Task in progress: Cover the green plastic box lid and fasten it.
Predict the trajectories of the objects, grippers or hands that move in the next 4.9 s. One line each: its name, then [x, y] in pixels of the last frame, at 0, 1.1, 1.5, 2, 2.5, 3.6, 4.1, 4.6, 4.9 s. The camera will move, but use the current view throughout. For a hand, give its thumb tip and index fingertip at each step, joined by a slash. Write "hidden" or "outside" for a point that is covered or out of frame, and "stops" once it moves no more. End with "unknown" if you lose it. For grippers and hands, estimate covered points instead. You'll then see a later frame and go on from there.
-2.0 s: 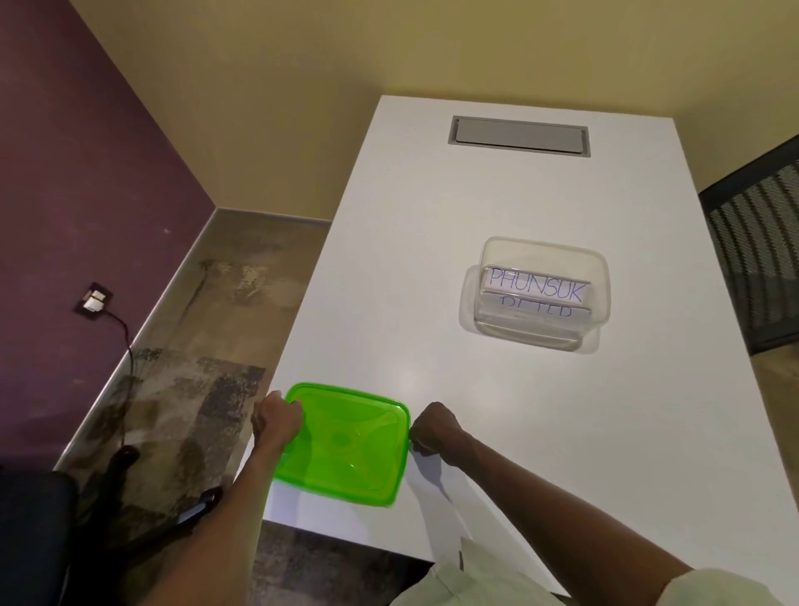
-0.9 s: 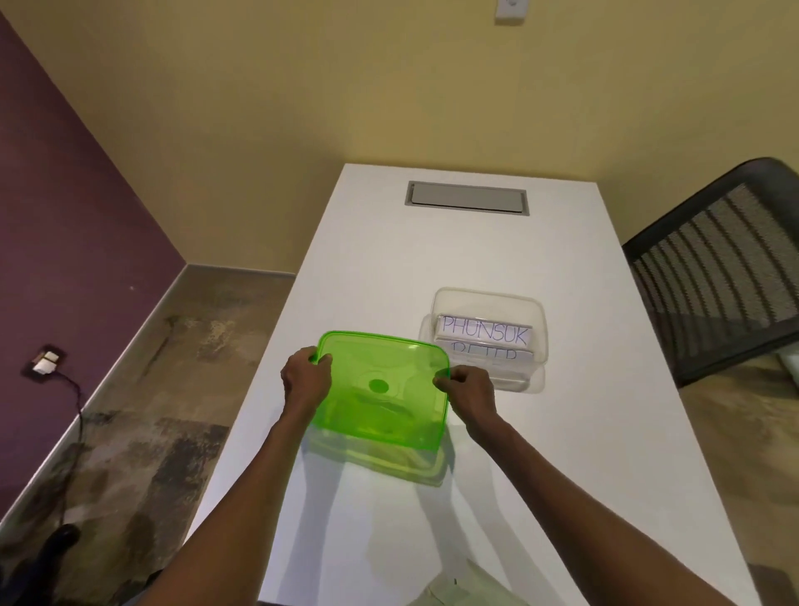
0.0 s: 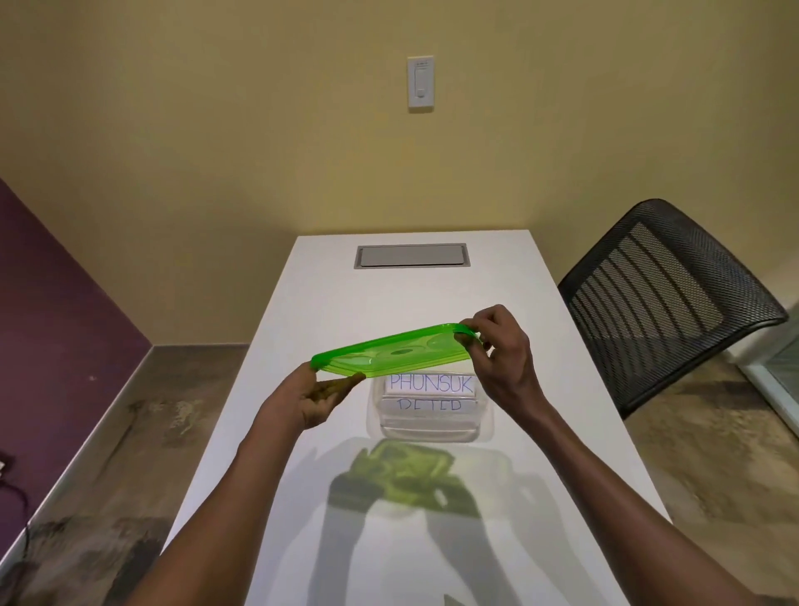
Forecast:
green plastic box lid: [398, 352] [426, 350] [433, 363] [430, 371] [430, 376] stops
left hand: [340, 359]/[355, 380] [362, 347]/[362, 344] [374, 368]/[369, 355] [373, 383]/[380, 379] [374, 385]/[374, 371] [376, 400]/[379, 396] [376, 401]/[381, 398] [436, 367]/[411, 343] [465, 381]/[443, 352]
right hand: [468, 335]/[463, 327] [486, 354]/[491, 337] [484, 365]/[496, 357] [479, 378]/[486, 376] [480, 384]/[487, 372] [475, 405]/[486, 374] [475, 406]/[488, 382] [484, 353]/[496, 366] [468, 341]/[476, 356]

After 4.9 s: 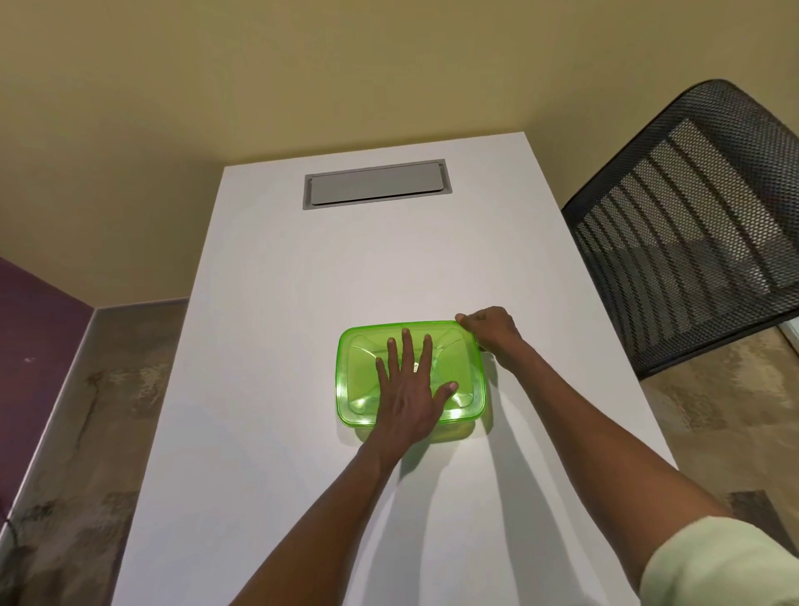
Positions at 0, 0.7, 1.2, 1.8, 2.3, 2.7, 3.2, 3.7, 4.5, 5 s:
left hand: [455, 381]/[425, 337] [454, 387]/[425, 346] [421, 371]/[355, 350] [413, 368]/[354, 353] [413, 367]/[356, 353] [403, 374]/[355, 352] [348, 419]/[350, 420] [343, 429]/[351, 430] [393, 397]/[374, 373] [448, 406]/[439, 374]
right hand: [456, 316]/[467, 336] [453, 327]/[470, 327] [379, 318]/[390, 318] [341, 334]/[363, 326] [344, 338]/[360, 329] [345, 331]/[353, 322] [372, 424]/[363, 425] [357, 443]/[353, 446] [445, 403]/[445, 391] [473, 400]/[484, 407]

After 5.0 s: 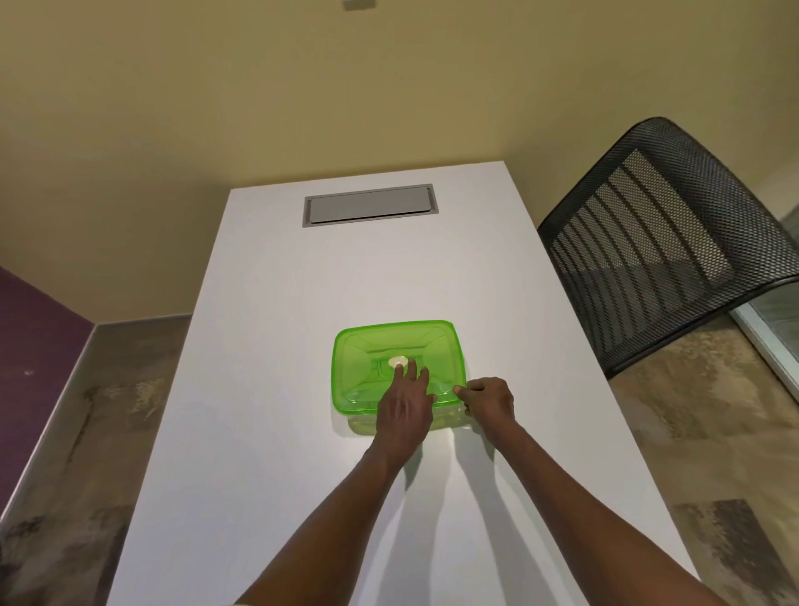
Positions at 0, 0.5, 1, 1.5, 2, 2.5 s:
left hand: [431, 394]/[423, 367] [432, 393]/[424, 373] [440, 363]/[428, 326] [439, 362]/[428, 332] [438, 364]/[427, 332] [386, 353]/[367, 323]
right hand: [454, 390]/[464, 397] [455, 391]/[466, 394] [450, 336]/[466, 350] [442, 325]/[455, 329] [441, 322]/[452, 330] [403, 352]/[419, 323]

